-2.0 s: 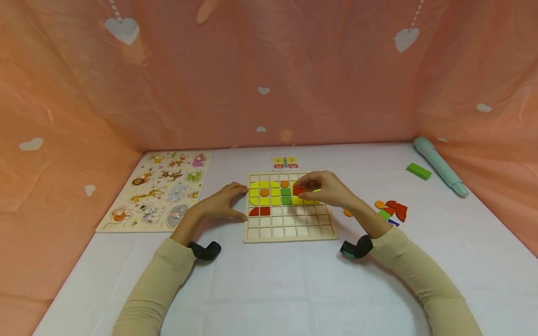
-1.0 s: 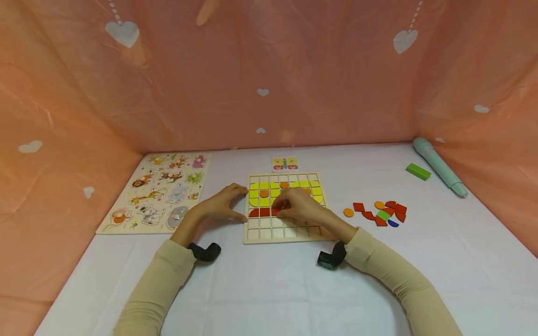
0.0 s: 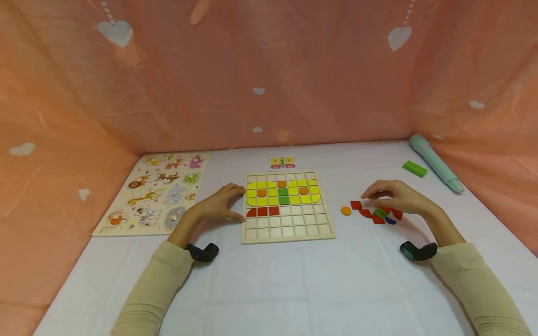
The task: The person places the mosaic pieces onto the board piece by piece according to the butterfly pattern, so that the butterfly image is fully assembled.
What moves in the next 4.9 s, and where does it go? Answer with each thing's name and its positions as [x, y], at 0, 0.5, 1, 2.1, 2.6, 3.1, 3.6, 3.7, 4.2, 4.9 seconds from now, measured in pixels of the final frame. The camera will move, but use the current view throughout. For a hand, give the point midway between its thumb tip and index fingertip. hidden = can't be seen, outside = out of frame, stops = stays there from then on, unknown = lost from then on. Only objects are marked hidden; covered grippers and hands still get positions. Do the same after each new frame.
green square tile: [380, 214] [379, 212] [371, 206] [285, 208] stops
red square tile: [356, 205] [356, 205] [356, 205] [356, 205] [356, 205] [356, 205] [356, 204] [356, 204] [346, 193] [297, 208]
right hand: [362, 202] [376, 212] [368, 207] [281, 210] [280, 212] [312, 192] [352, 206] [352, 207] [341, 198] [292, 210]

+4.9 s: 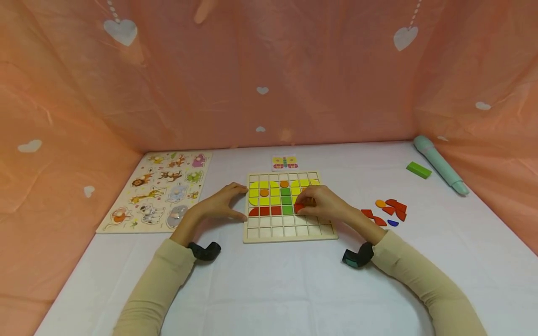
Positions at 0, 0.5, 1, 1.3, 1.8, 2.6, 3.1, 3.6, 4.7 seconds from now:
red square tile: [401, 207] [401, 207] [401, 207] [400, 206] [399, 205] [402, 201] [390, 182] [324, 190] [309, 208]
right hand: [294, 210] [293, 211] [300, 204] [340, 195] [397, 202] [398, 204] [384, 187] [321, 192] [305, 210]

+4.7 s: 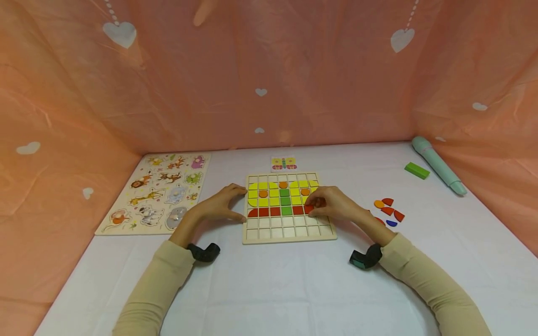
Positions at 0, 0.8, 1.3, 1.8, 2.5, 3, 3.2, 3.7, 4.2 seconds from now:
red quarter-circle tile: [388, 202] [388, 202] [385, 200] [368, 186] [323, 205] [320, 208] stops
right hand: [304, 210] [387, 198] [383, 202] [364, 189] [318, 208] [317, 210] [316, 210] [331, 196] [383, 202]

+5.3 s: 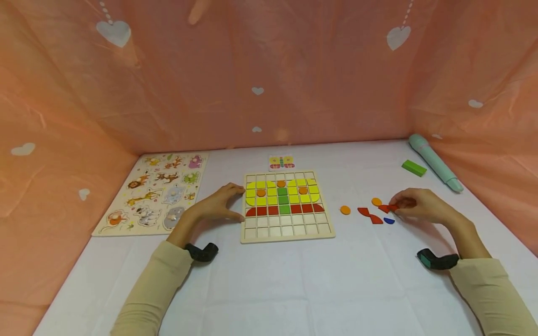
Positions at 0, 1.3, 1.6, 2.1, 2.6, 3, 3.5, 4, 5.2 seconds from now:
red quarter-circle tile: [393, 207] [321, 218] stops
orange round tile: [377, 202] [377, 202] [377, 202] [377, 202] [377, 202] [376, 201] [376, 201] [355, 192] [309, 218]
right hand: [389, 209] [317, 218] [319, 218] [318, 217] [319, 216] [347, 197] [372, 204] [350, 196] [304, 220]

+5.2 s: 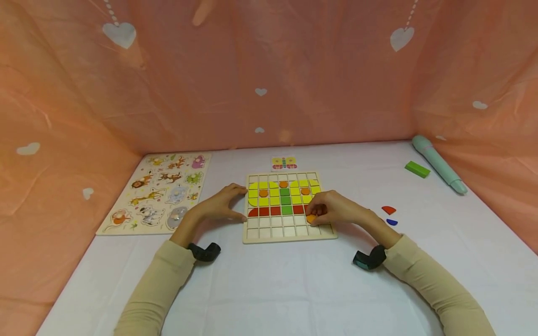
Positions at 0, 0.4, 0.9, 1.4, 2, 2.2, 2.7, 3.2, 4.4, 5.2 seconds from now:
red quarter-circle tile: [388, 210] [388, 210] [388, 210] [386, 209] [385, 208] [386, 206] [375, 199] [306, 213] [299, 218] [300, 218]
right hand: [306, 221] [328, 206] [389, 206] [384, 210] [383, 209] [383, 209] [370, 202] [307, 214] [295, 220] [296, 221]

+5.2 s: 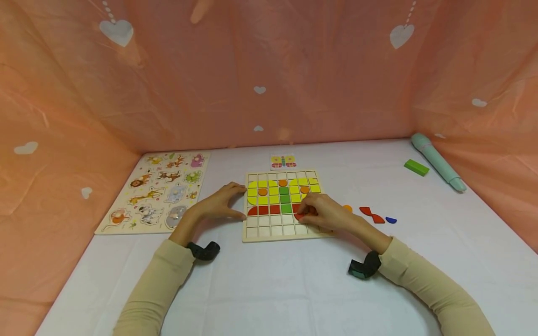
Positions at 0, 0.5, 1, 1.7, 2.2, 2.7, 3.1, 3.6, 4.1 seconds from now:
blue semicircle tile: [391, 220] [391, 220] [391, 220] [389, 217] [326, 187] [287, 214] stops
right hand: [295, 219] [301, 211] [368, 199] [387, 218] [325, 191] [285, 216] [281, 219] [283, 218] [287, 209]

